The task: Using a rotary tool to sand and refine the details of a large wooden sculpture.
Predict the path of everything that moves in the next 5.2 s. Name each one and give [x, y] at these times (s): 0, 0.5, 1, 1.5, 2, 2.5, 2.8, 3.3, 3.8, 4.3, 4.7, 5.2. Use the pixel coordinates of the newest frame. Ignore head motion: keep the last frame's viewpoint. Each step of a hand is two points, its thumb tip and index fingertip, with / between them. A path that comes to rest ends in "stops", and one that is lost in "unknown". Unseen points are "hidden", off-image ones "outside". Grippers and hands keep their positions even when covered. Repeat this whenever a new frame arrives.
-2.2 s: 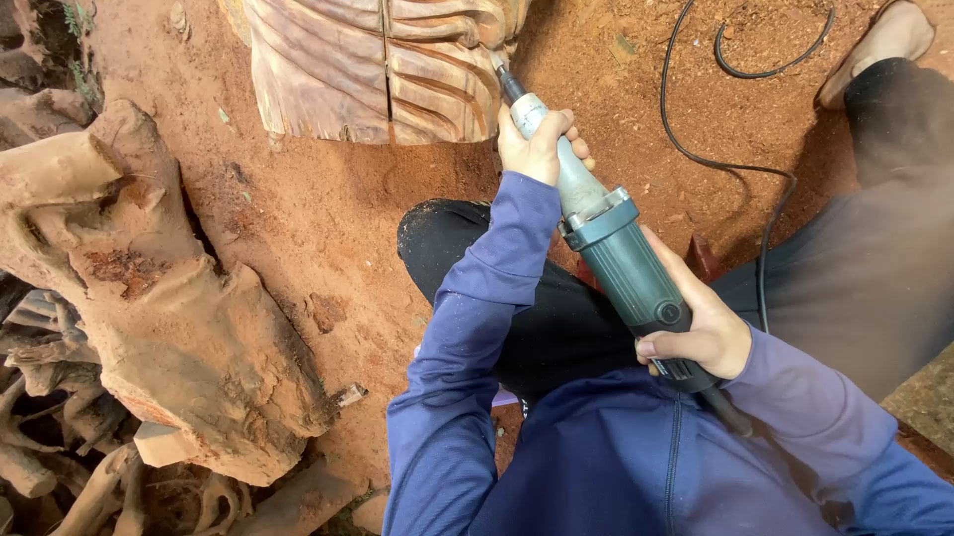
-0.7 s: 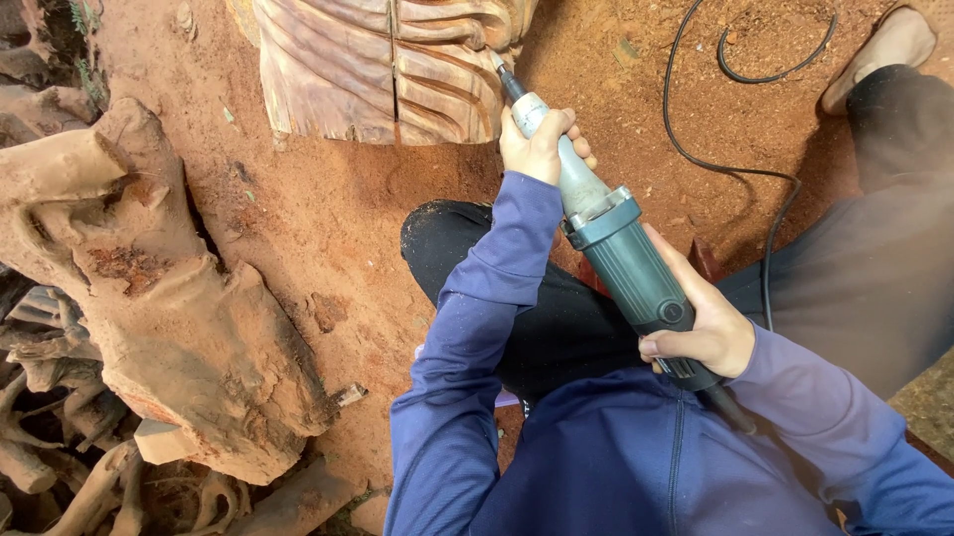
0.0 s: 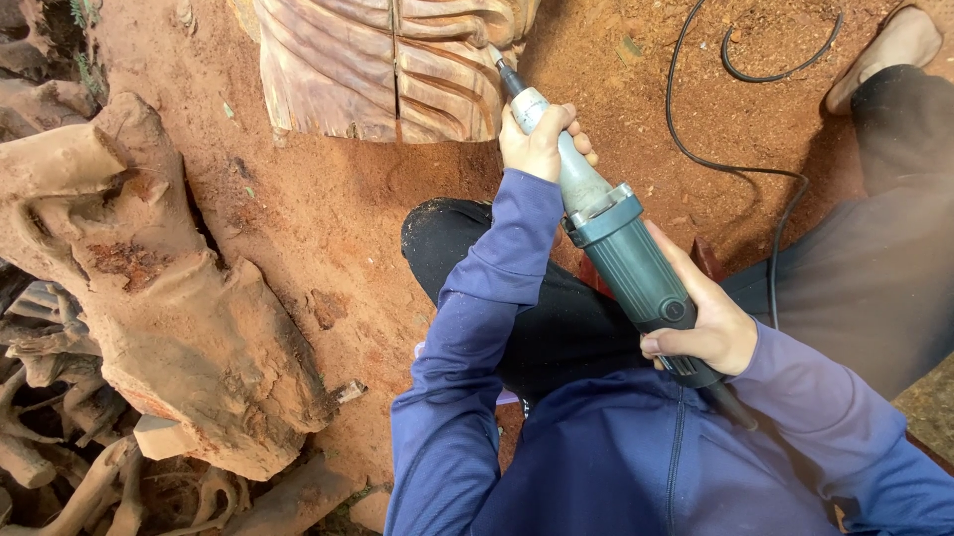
left hand: [569, 107]/[546, 108] [569, 107]/[546, 106] [568, 110]/[546, 104] [568, 111]/[543, 103] [568, 109]/[543, 101] [565, 110]/[543, 104] [567, 109]/[543, 102] [568, 108]/[542, 102] [564, 104]/[542, 101] [559, 104]/[542, 103] [555, 104]/[544, 108] [550, 102]/[544, 114]
right hand: [643, 344]/[643, 221] [641, 343]/[641, 220] [636, 351]/[637, 224] [640, 352]/[639, 224] [644, 351]/[640, 222] [642, 353]/[637, 220] [644, 349]/[641, 217] [649, 340]/[643, 207] [645, 337]/[641, 206] [633, 343]/[630, 214] [630, 344]/[629, 220] [623, 344]/[627, 218]

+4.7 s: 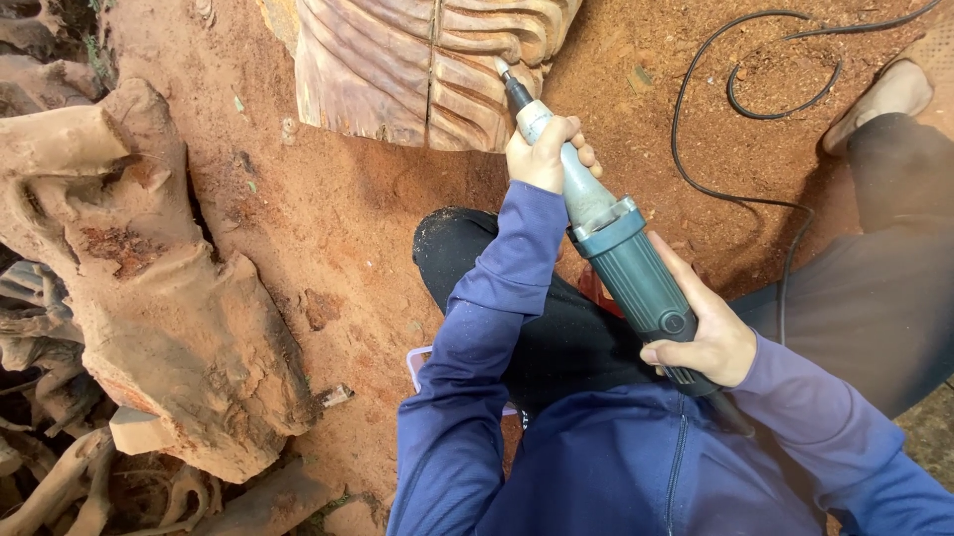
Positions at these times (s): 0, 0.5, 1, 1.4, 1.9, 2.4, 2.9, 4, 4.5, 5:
teal and grey rotary grinder: [613, 240] [608, 239] [587, 221] [537, 168] [681, 212] [652, 163] [647, 154] [665, 160] stops
left hand: [579, 121]/[568, 125] [575, 119]/[568, 130] [548, 135]/[540, 108] [477, 81]/[471, 45] [629, 99]/[643, 69] [568, 59]/[561, 34] [556, 59]/[564, 32] [578, 60]/[561, 27] [584, 63]/[560, 26] [588, 65]/[558, 29]
right hand: [640, 357]/[645, 236] [633, 356]/[643, 234] [649, 329]/[641, 217] [619, 255]/[588, 152] [761, 331]/[756, 206] [745, 274]/[724, 151] [741, 261]/[712, 141] [758, 270]/[731, 148] [760, 272]/[735, 152] [757, 279]/[737, 158]

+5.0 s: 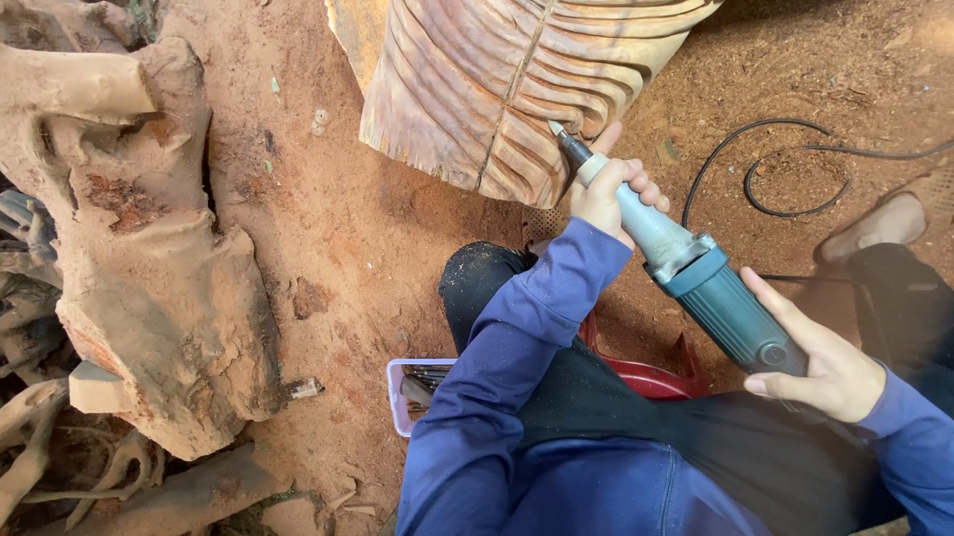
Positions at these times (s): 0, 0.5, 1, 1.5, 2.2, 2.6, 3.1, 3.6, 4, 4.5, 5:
teal and grey rotary grinder: [690, 266] [688, 327] [645, 290] [651, 293] [654, 293] [657, 297] [652, 296] [656, 297] [656, 298] [653, 300] [657, 310]
left hand: [637, 165]/[612, 120] [650, 215]/[626, 165] [605, 174]/[599, 151] [619, 178]/[595, 147] [622, 179]/[597, 149] [628, 183]/[595, 150] [622, 180]/[594, 150] [628, 182]/[598, 151] [628, 184]/[597, 151] [628, 184]/[600, 152] [633, 196]/[599, 162]
right hand: [748, 387]/[749, 273] [727, 453]/[747, 343] [681, 408]/[697, 299] [685, 411]/[701, 303] [685, 411]/[701, 305] [687, 416]/[703, 309] [683, 414]/[700, 308] [686, 417]/[708, 309] [686, 420]/[709, 311] [678, 422]/[703, 314] [681, 430]/[708, 325]

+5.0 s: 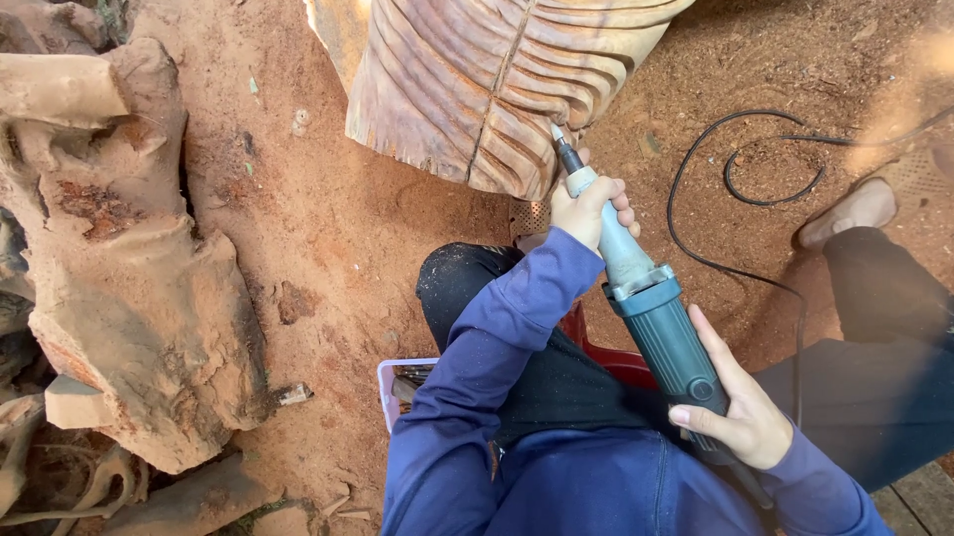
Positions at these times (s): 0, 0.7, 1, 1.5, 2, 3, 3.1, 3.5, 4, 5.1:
teal and grey rotary grinder: [645, 295] [659, 306] [697, 280] [720, 251] [707, 253] [708, 256] [711, 257] [710, 255] [727, 252] [669, 291]
left hand: [618, 184]/[584, 152] [637, 193]/[609, 158] [652, 164]/[636, 128] [640, 143]/[622, 110] [634, 144]/[614, 104] [638, 147]/[612, 108] [643, 148]/[615, 109] [636, 145]/[612, 106] [646, 147]/[618, 113] [680, 185]/[681, 165]
right hand: [673, 411]/[695, 307] [680, 419]/[707, 320] [745, 401]/[762, 292] [794, 388]/[801, 254] [768, 388]/[781, 258] [771, 391]/[781, 260] [775, 395]/[785, 263] [773, 390]/[785, 259] [799, 384]/[806, 254] [688, 405]/[715, 303]

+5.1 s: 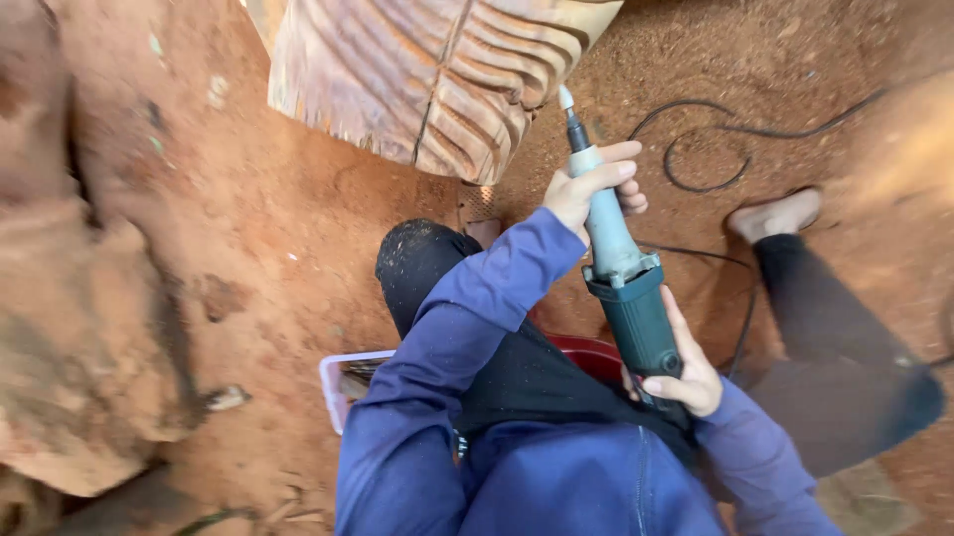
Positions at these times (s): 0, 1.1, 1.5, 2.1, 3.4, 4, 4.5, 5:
teal and grey rotary grinder: [623, 277] [607, 279] [599, 280] [607, 281] [657, 254] [640, 258] stops
left hand: [634, 169]/[634, 148] [610, 170]/[580, 165] [588, 175]/[542, 131] [605, 174]/[578, 166] [626, 156]/[606, 128] [609, 163]/[591, 134] stops
right hand: [643, 390]/[668, 288] [594, 369]/[615, 276] [613, 372]/[628, 285] [602, 370]/[619, 277] [690, 346]/[698, 253] [675, 347]/[681, 254] stops

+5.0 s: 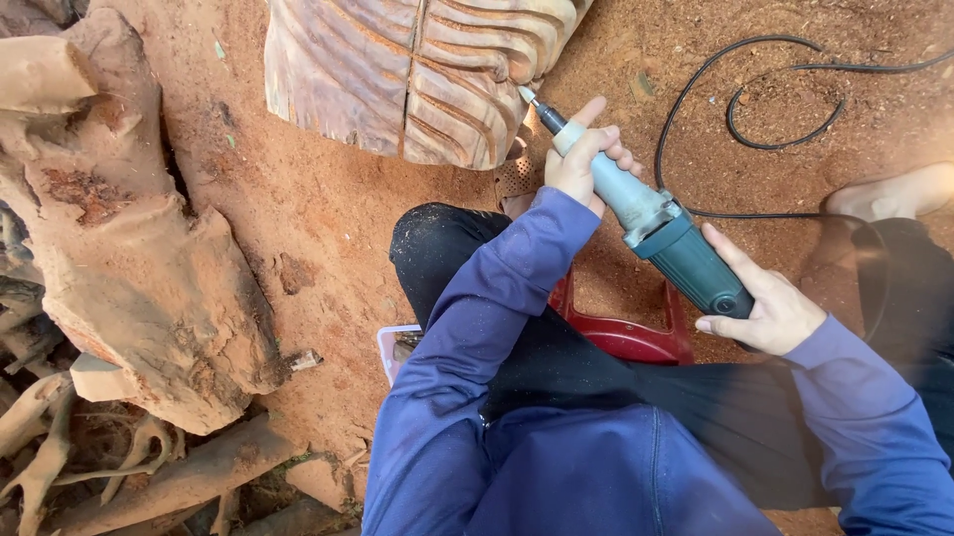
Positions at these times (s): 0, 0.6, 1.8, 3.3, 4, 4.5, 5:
teal and grey rotary grinder: [659, 232] [680, 239] [653, 230] [601, 289] [630, 253] stops
left hand: [614, 130]/[600, 99] [639, 137]/[623, 99] [609, 127]/[603, 83] [593, 183]/[578, 158] [611, 146]/[571, 111] [600, 143]/[567, 141] [596, 145]/[572, 141]
right hand: [701, 324]/[707, 224] [717, 332]/[728, 233] [693, 332]/[706, 230] [613, 398]/[643, 296] [652, 348]/[671, 247] [643, 351]/[661, 251] [646, 349]/[663, 247]

